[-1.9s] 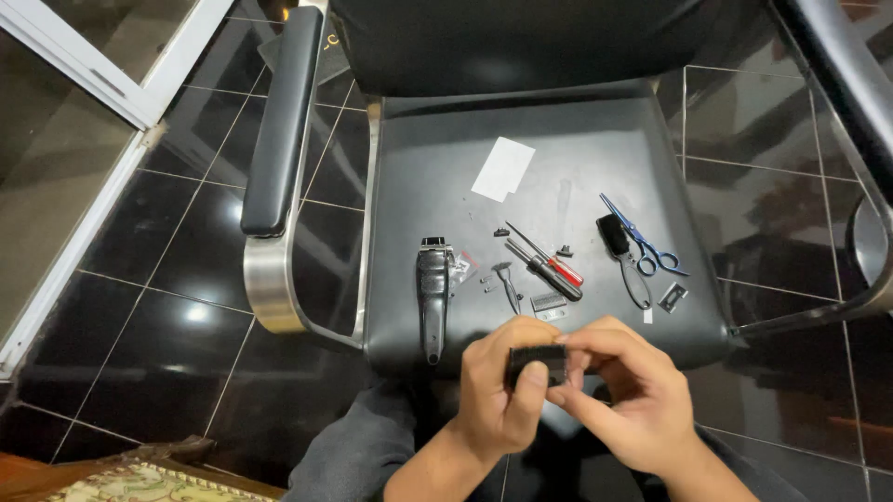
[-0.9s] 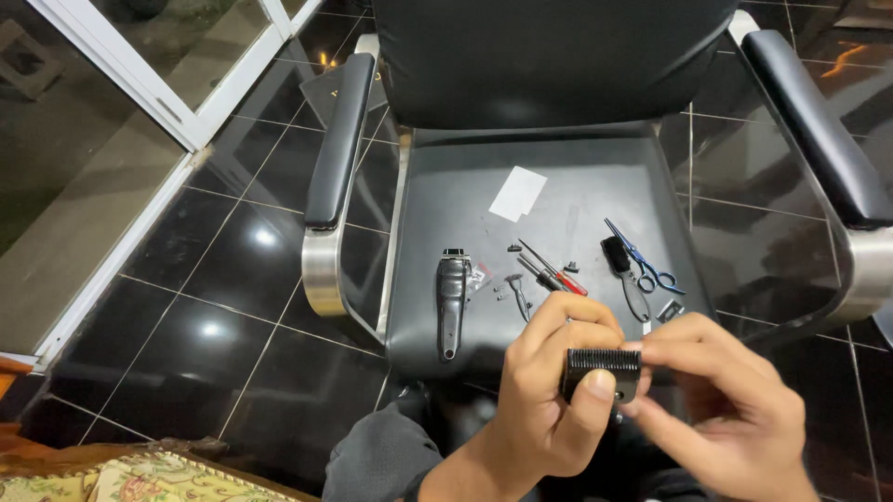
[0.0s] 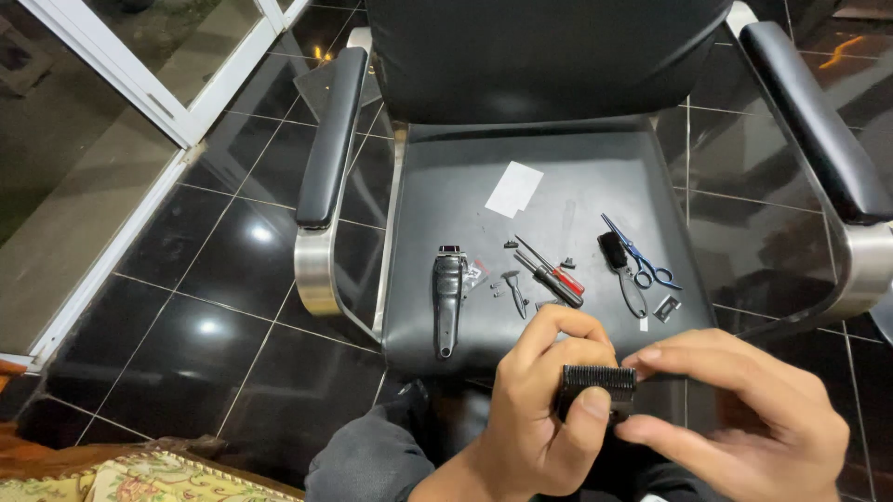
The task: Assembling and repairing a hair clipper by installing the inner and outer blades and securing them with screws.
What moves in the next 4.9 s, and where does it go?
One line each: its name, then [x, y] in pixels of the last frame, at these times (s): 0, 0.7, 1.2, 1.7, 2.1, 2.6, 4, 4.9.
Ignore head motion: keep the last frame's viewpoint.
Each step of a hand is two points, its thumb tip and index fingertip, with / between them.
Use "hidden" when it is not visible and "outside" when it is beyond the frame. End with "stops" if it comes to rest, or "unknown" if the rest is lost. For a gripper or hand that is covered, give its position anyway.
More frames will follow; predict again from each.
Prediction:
black hair clipper with blade: [599, 389] [572, 361] [572, 351] [576, 352] [576, 351] [577, 355] [489, 289] [519, 294]
left hand: [607, 393]/[606, 374] [578, 359]/[589, 335] [578, 344]/[584, 326] [579, 347]/[583, 332] [575, 345]/[583, 326] [576, 349]/[587, 326] [483, 269]/[502, 270] [518, 284]/[530, 293]
right hand: [621, 427]/[646, 353] [589, 394]/[617, 318] [590, 383]/[618, 313] [596, 383]/[624, 315] [595, 389]/[624, 320] [596, 393]/[620, 321] [549, 295]/[547, 284] [569, 290]/[570, 279]

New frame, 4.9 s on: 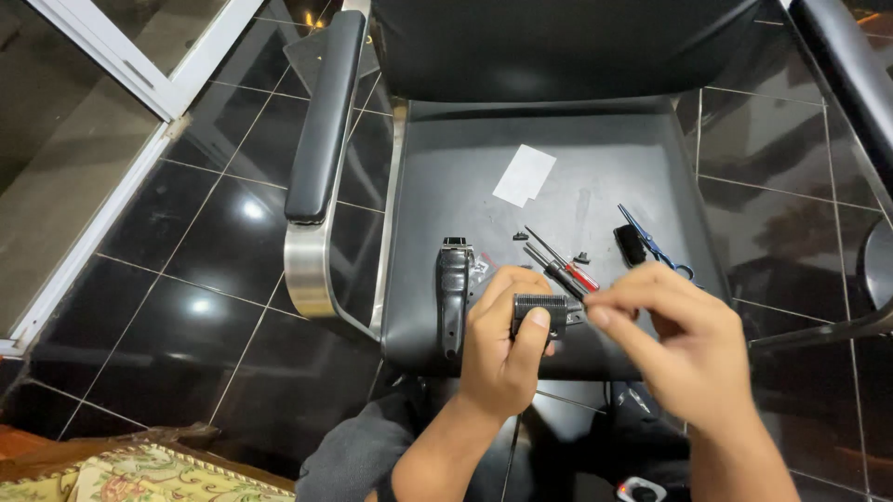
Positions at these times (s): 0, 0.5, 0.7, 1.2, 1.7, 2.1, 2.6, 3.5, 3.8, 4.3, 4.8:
black hair clipper with blade: [540, 317] [547, 321] [549, 319] [546, 317] [532, 312] [534, 313] [537, 315] [549, 315] [552, 317] [563, 322] [566, 324]
black-handled screwdriver: [561, 278] [561, 278] [561, 278] [561, 278] [561, 278] [565, 279] [687, 280] hidden [625, 366] hidden [627, 361]
small blade screw: [585, 307] [562, 340] [563, 337] [564, 328] [545, 319] [546, 322] [549, 323] [564, 332] [567, 334] hidden hidden
left hand: [541, 307]/[552, 314] [549, 316]/[556, 315] [550, 317]/[555, 314] [549, 310]/[557, 316] [526, 298]/[544, 306] [529, 299]/[546, 309] [533, 300]/[548, 312] [549, 308]/[560, 317] [553, 309]/[564, 315] [564, 319]/[569, 316] [568, 323]/[569, 319]
right hand: [597, 311]/[598, 298] [575, 351]/[573, 333] [570, 348]/[576, 342] [572, 336]/[579, 328] [610, 293]/[615, 275] [576, 302]/[587, 292] [773, 274]/[756, 267] [685, 379]/[721, 336] [671, 380]/[687, 335] [642, 353]/[687, 311] [633, 342]/[691, 318]

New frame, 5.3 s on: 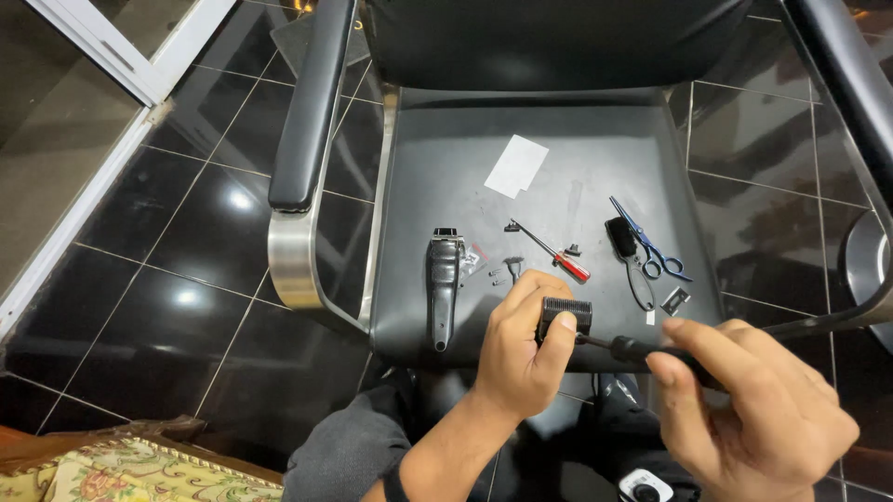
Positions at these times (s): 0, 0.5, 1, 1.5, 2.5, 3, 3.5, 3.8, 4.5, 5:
black hair clipper with blade: [565, 318] [566, 319] [566, 320] [565, 320] [572, 325] [568, 321] [561, 319] [495, 292] [488, 293] [501, 304]
black-handled screwdriver: [653, 354] [648, 355] [654, 356] [657, 355] [659, 364] [662, 361] [671, 364] [728, 300] [559, 307] [555, 310]
left hand: [567, 318]/[570, 313] [568, 319]/[569, 316] [568, 320]/[570, 315] [568, 320]/[569, 316] [575, 323]/[577, 322] [570, 319]/[574, 320] [565, 315]/[569, 319] [489, 276]/[511, 280] [480, 274]/[504, 279] [493, 285]/[523, 288]
right hand: [655, 336]/[684, 315] [645, 340]/[670, 319] [667, 343]/[685, 320] [672, 341]/[690, 330] [657, 351]/[686, 342] [669, 364]/[701, 350] [691, 369]/[716, 351] [823, 274]/[779, 275] [566, 277]/[562, 263] [561, 267]/[563, 262]

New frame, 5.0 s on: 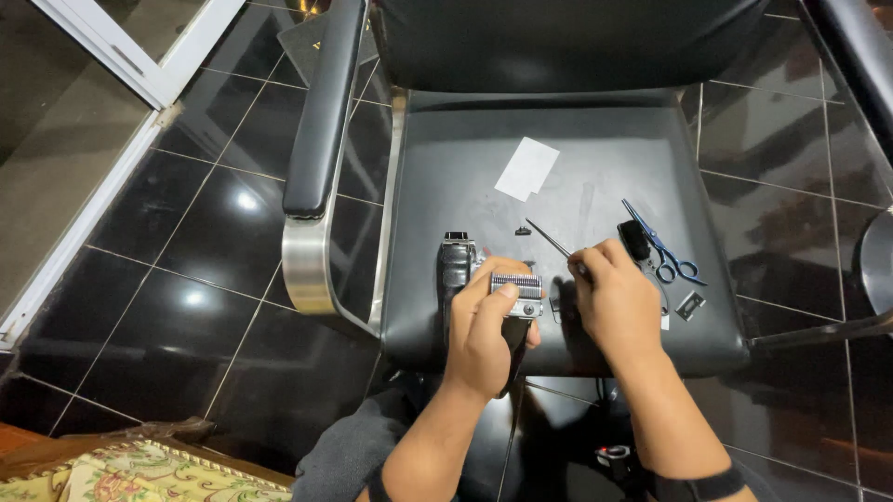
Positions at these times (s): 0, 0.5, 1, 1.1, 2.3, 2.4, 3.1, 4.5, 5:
black hair clipper with blade: [515, 307] [541, 300] [540, 295] [544, 296] [542, 311] [548, 313] [561, 316] [567, 319] [572, 322]
black-handled screwdriver: [569, 312] [588, 338] [581, 340] [587, 336] [664, 328] [704, 341] [640, 334] [630, 336] [630, 342]
small blade screw: [527, 310] hidden hidden hidden [556, 312] [563, 315] hidden hidden hidden
left hand: [507, 287]/[537, 291] [531, 292]/[555, 301] [522, 292]/[553, 300] [522, 294]/[555, 306] [521, 290]/[556, 300] [527, 290]/[561, 305] [540, 299]/[572, 308] [544, 303]/[574, 318] [555, 308]/[581, 321]
right hand: [572, 268]/[574, 264] [550, 323]/[556, 306] [541, 321]/[550, 305] [540, 321]/[551, 309] [650, 311]/[632, 304] [757, 336]/[712, 314] [640, 327]/[644, 309] [631, 338]/[639, 293] [636, 337]/[642, 298]

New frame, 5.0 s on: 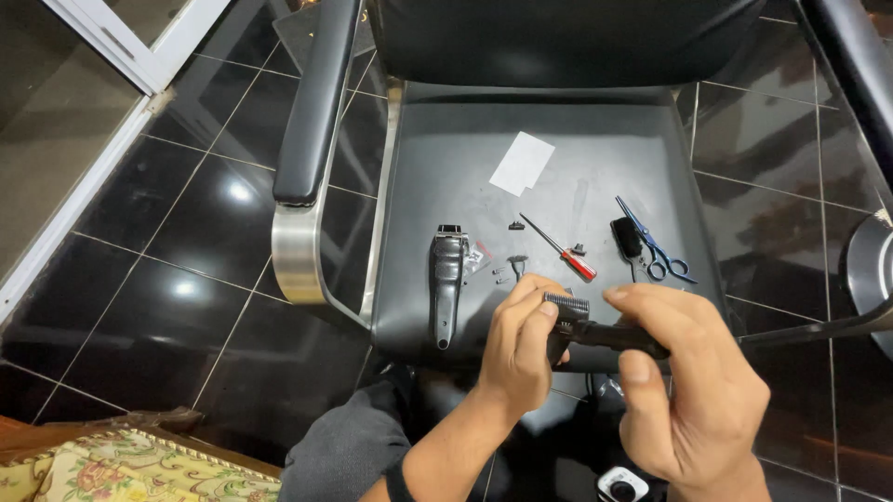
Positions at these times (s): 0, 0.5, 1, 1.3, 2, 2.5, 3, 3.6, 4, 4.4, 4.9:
black hair clipper with blade: [562, 318] [563, 319] [563, 318] [565, 319] [566, 321] [569, 322] [554, 321] [559, 351] [558, 357] [564, 366] [561, 360]
black-handled screwdriver: [618, 337] [611, 341] [608, 334] [611, 341] [604, 339] [603, 337] [674, 347] [637, 357] [635, 368] [643, 376] [653, 378]
small blade screw: hidden hidden hidden hidden hidden hidden [568, 333] [576, 364] [574, 373] [580, 382] [578, 375]
left hand: [545, 303]/[572, 317] [543, 303]/[572, 315] [544, 302]/[572, 314] [547, 304]/[574, 318] [549, 305]/[576, 319] [553, 307]/[576, 320] [530, 306]/[567, 315] [521, 337]/[583, 334] [511, 340]/[581, 334] [528, 351]/[587, 333] [564, 363]/[579, 338]
right hand: [624, 333]/[631, 293] [626, 339]/[621, 312] [636, 335]/[635, 308] [624, 329]/[638, 329] [627, 323]/[632, 304] [609, 333]/[621, 314] [773, 357]/[749, 340] [595, 370]/[591, 326] [564, 391]/[582, 324] [578, 395]/[592, 333] [579, 377]/[609, 322]

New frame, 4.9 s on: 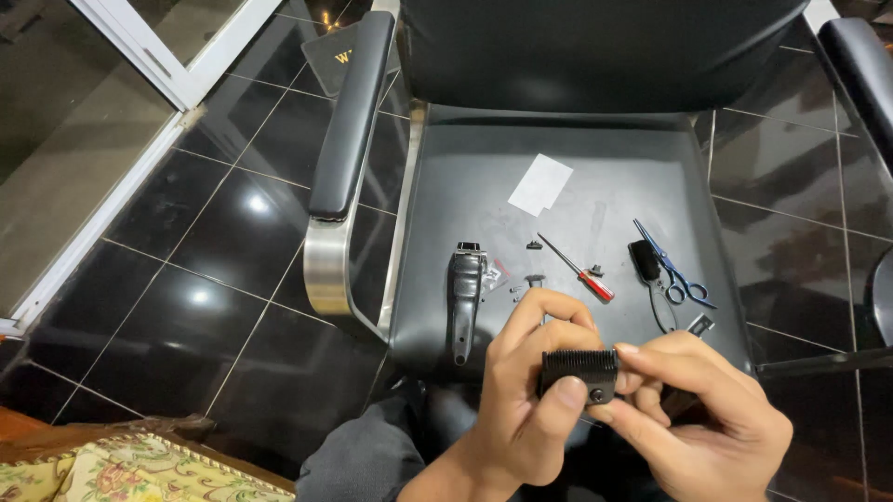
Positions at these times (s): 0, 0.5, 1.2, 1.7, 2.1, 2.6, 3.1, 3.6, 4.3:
black hair clipper with blade: [579, 378] [578, 377] [560, 314] [645, 383] [651, 390] [622, 369] [596, 345] stops
black-handled screwdriver: [671, 400] [670, 406] [613, 370] hidden hidden hidden hidden hidden hidden
left hand: [584, 382]/[598, 357] [587, 377]/[593, 362] [556, 333]/[549, 257] [629, 372]/[607, 281] [648, 387]/[617, 285] [628, 358]/[606, 282] [611, 337]/[573, 281] [607, 337]/[568, 286] [610, 342]/[573, 290]
right hand: [596, 396]/[627, 342] [595, 396]/[624, 347] [558, 379]/[592, 308] [690, 399]/[613, 353] [696, 411]/[602, 365] [597, 417]/[619, 290] [562, 370]/[585, 310] [567, 366]/[591, 316] [564, 362]/[591, 317]

